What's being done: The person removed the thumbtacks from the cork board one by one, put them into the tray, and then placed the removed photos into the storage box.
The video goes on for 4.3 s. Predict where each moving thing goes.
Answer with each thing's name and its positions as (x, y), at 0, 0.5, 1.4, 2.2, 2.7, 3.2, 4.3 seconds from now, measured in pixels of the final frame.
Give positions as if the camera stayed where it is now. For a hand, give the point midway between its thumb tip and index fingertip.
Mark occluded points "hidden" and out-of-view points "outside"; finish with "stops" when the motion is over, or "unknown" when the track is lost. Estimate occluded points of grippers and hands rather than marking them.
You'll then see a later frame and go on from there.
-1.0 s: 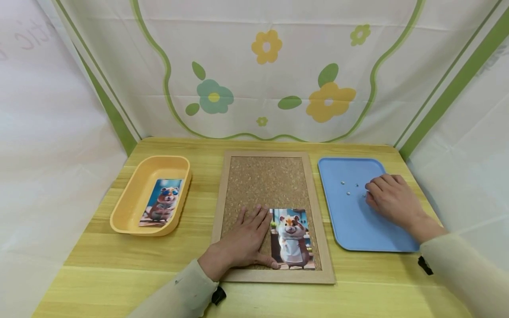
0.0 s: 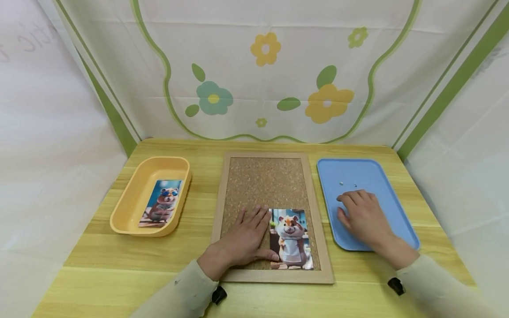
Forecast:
photo of a hamster in a white apron: (290, 239) (290, 239) (290, 239) (291, 238) (291, 238) (291, 238) (272, 216)
left hand: (275, 234) (268, 216) (262, 196) (261, 191) (275, 202) (280, 221) (258, 200)
right hand: (341, 206) (319, 216) (300, 240) stops

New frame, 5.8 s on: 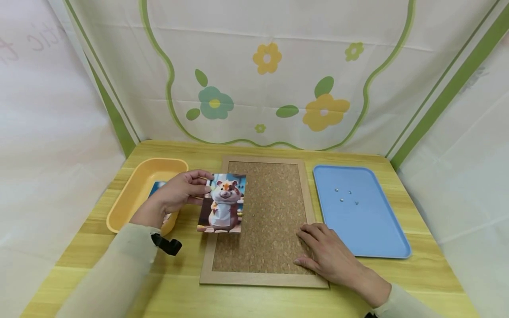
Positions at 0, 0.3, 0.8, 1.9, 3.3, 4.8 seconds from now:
photo of a hamster in a white apron: (223, 203) (208, 201) (180, 194) (146, 199) (154, 200) (158, 207)
left hand: (210, 184) (196, 182) (166, 176) (133, 181) (143, 181) unknown

